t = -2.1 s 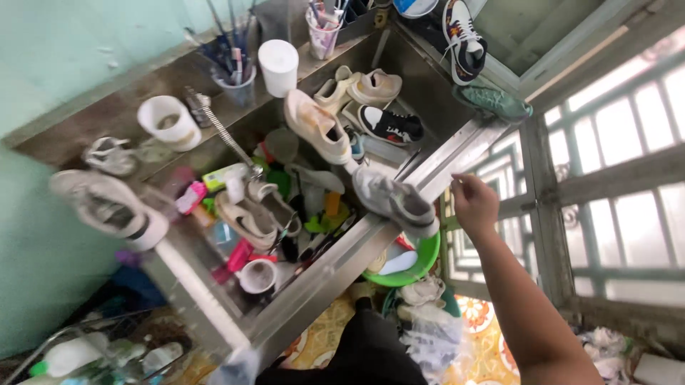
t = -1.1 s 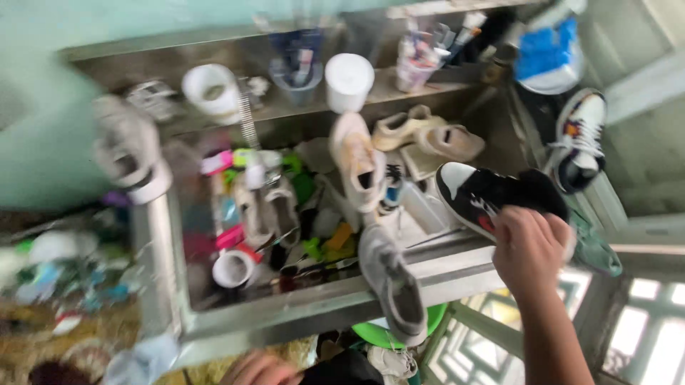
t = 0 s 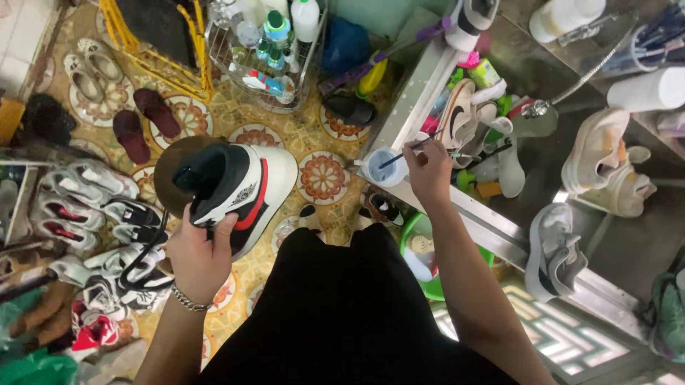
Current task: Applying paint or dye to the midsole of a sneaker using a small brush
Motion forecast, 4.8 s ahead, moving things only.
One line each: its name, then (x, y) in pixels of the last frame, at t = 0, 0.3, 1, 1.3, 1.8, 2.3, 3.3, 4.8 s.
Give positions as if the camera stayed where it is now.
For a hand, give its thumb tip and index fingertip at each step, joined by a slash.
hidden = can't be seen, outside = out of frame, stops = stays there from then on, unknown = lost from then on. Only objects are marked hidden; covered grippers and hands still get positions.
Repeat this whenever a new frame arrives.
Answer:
black and white high-top sneaker with red swoosh: (236, 195) (228, 221) (310, 194) (342, 196) (349, 209) (347, 205) (338, 198) (358, 200)
thin dark blue paintbrush: (407, 152) (411, 162) (482, 175) (500, 184) (508, 194) (499, 201) (498, 225) (502, 174)
left hand: (234, 213)/(212, 211) (214, 214)/(197, 202) (295, 162)/(280, 140) (337, 168)/(323, 139) (344, 190)/(333, 164) (339, 198)/(317, 153) (330, 182)/(305, 142) (360, 166)/(347, 142)
right hand: (407, 146)/(416, 149) (402, 162)/(402, 160) (498, 175)/(506, 176) (508, 184)/(529, 183) (517, 193)/(537, 197) (510, 195)/(520, 201) (504, 217)/(512, 221) (526, 171)/(531, 179)

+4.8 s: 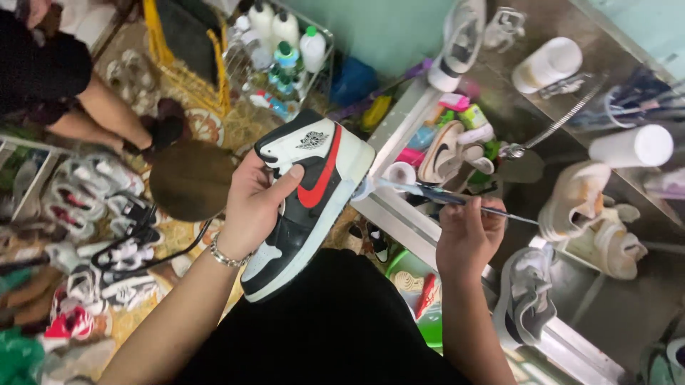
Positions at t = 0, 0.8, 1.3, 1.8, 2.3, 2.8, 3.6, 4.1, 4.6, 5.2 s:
black and white high-top sneaker with red swoosh: (307, 201) (375, 211) (381, 212) (375, 207) (363, 209) (327, 202) (258, 157) (263, 165) (312, 173) (339, 185)
thin dark blue paintbrush: (455, 200) (501, 263) (515, 260) (488, 269) (506, 244) (485, 224) (396, 182) (403, 177) (460, 210) (479, 249)
left hand: (302, 164)/(295, 142) (375, 175)/(381, 134) (384, 170)/(391, 136) (379, 166)/(387, 132) (357, 174)/(362, 142) (310, 173)/(308, 148) (245, 177)/(235, 158) (256, 172)/(238, 154) (307, 179)/(288, 173) (328, 190)/(314, 178)
right hand: (476, 200)/(481, 207) (519, 266)/(530, 276) (534, 273)/(545, 287) (504, 268)/(519, 281) (522, 246)/(531, 256) (497, 222)/(509, 232) (377, 177)/(384, 182) (404, 167)/(411, 175) (479, 208)/(488, 213) (491, 250)/(509, 257)

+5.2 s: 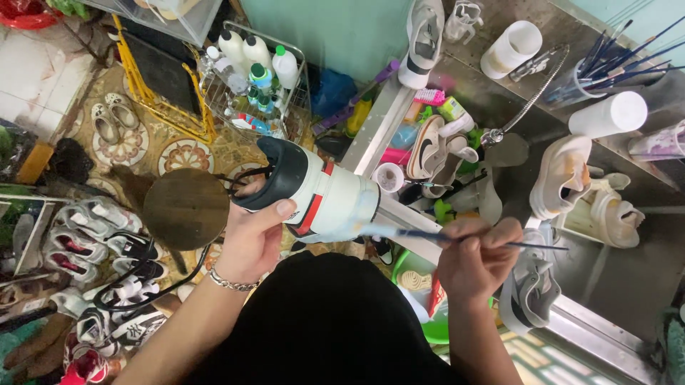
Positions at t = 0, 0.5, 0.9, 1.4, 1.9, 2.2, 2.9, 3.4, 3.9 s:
black and white high-top sneaker with red swoosh: (312, 195) (303, 203) (298, 206) (291, 203) (271, 197) (248, 194) (197, 214) (215, 205) (221, 200)
thin dark blue paintbrush: (462, 238) (465, 226) (460, 218) (445, 229) (439, 209) (435, 181) (374, 184) (379, 186) (417, 183)
left hand: (303, 201)/(287, 192) (294, 212)/(280, 206) (283, 229)/(259, 228) (274, 226)/(247, 229) (258, 202)/(249, 192) (235, 192)/(225, 193) (156, 232)/(192, 229) (172, 229)/(211, 212) (219, 228)/(213, 211)
right hand: (473, 237)/(492, 242) (481, 227)/(496, 234) (473, 216)/(492, 221) (460, 220)/(480, 223) (452, 209)/(472, 215) (434, 178)/(452, 187) (356, 187)/(363, 188) (355, 189)/(361, 187) (423, 179)/(427, 182)

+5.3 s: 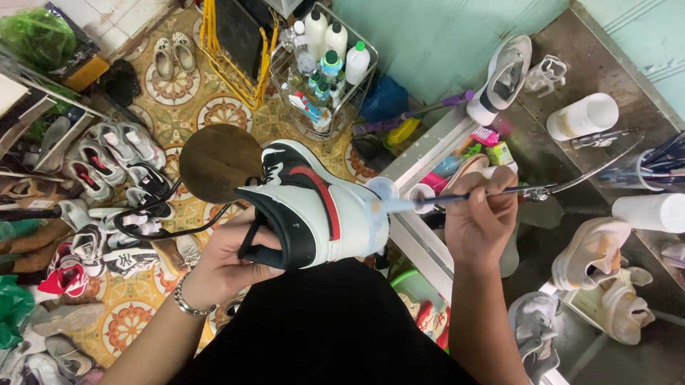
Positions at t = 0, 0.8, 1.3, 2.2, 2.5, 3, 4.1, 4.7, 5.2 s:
black and white high-top sneaker with red swoosh: (316, 209) (317, 208) (291, 175) (287, 190) (252, 191) (275, 188) (349, 178) (363, 188) (360, 201)
thin dark blue paintbrush: (466, 197) (469, 191) (405, 180) (383, 183) (458, 206) (405, 205) (453, 240) (454, 279) (472, 267)
left hand: (283, 266)/(284, 258) (288, 268)/(290, 257) (320, 239)/(328, 228) (274, 186)/(283, 204) (241, 196)/(247, 201) (245, 188)/(252, 189) (318, 191)/(313, 204) (327, 200)/(317, 215) (318, 214)/(312, 222)
right hand: (477, 190)/(493, 192) (484, 191)/(494, 190) (372, 219)/(424, 139) (333, 205)/(373, 145) (462, 200)/(449, 174) (387, 194)/(388, 192) (471, 241)/(480, 247) (473, 274)/(491, 283) (482, 269)/(500, 287)

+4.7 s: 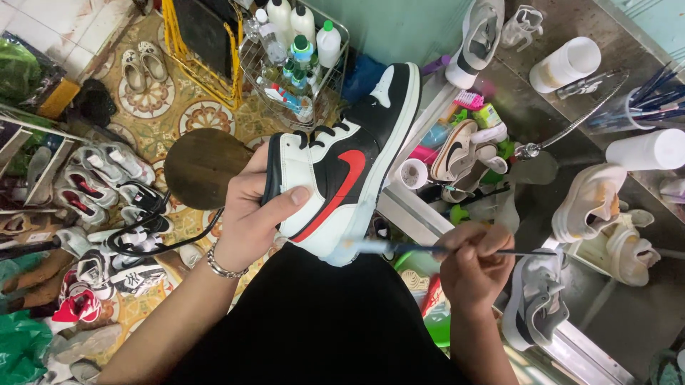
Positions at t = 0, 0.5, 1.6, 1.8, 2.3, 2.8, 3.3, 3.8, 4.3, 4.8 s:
black and white high-top sneaker with red swoosh: (342, 173) (340, 187) (333, 206) (332, 205) (326, 197) (304, 187) (253, 188) (293, 184) (332, 195) (340, 205)
thin dark blue paintbrush: (449, 250) (465, 236) (462, 250) (473, 221) (462, 229) (466, 176) (403, 183) (460, 181) (496, 220) (515, 231)
left hand: (306, 191)/(300, 208) (298, 207)/(295, 216) (292, 236)/(274, 245) (292, 235)/(286, 237) (286, 223)/(275, 231) (269, 202)/(269, 209) (217, 199)/(227, 218) (245, 191)/(239, 215) (270, 195)/(244, 222) (276, 207)/(236, 233)
right hand: (468, 242)/(487, 249) (476, 237)/(495, 252) (483, 238)/(496, 251) (492, 214)/(500, 233) (479, 214)/(489, 232) (469, 164)/(477, 178) (383, 178)/(390, 182) (480, 175)/(487, 182) (517, 220)/(533, 229) (528, 234)/(550, 252)

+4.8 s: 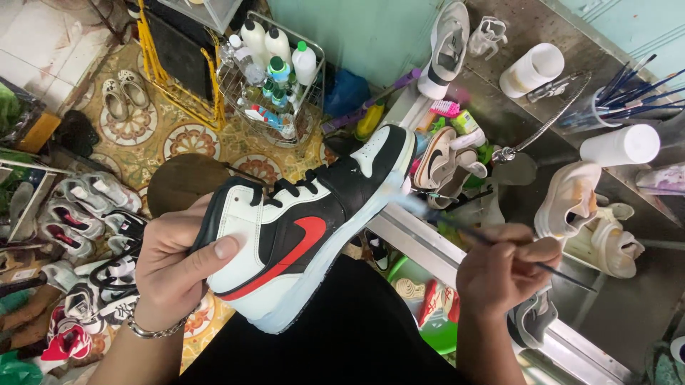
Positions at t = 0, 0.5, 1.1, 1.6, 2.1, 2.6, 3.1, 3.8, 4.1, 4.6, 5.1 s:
black and white high-top sneaker with red swoosh: (305, 230) (297, 250) (292, 260) (283, 247) (240, 209) (253, 198) (235, 172) (273, 182) (279, 191) (274, 193) (273, 183)
thin dark blue paintbrush: (487, 240) (503, 237) (502, 221) (453, 253) (410, 196) (400, 189) (400, 183) (423, 213) (423, 204) (415, 210) (425, 210)
left hand: (238, 239)/(199, 267) (226, 265)/(199, 283) (219, 277)/(193, 293) (220, 252)/(216, 277) (189, 198)/(218, 217) (252, 233)/(247, 223) (207, 160)/(185, 168) (212, 130)/(207, 141) (222, 132)/(215, 144) (220, 139)/(214, 147) (207, 137)/(200, 146)
right hand: (500, 241)/(522, 258) (518, 237)/(535, 251) (521, 224)/(537, 238) (466, 240)/(486, 256) (397, 187)/(404, 196) (369, 186)/(381, 189) (397, 173)/(405, 182) (447, 201)/(455, 204) (443, 194)/(453, 197) (435, 191)/(446, 194) (441, 201)/(455, 201)

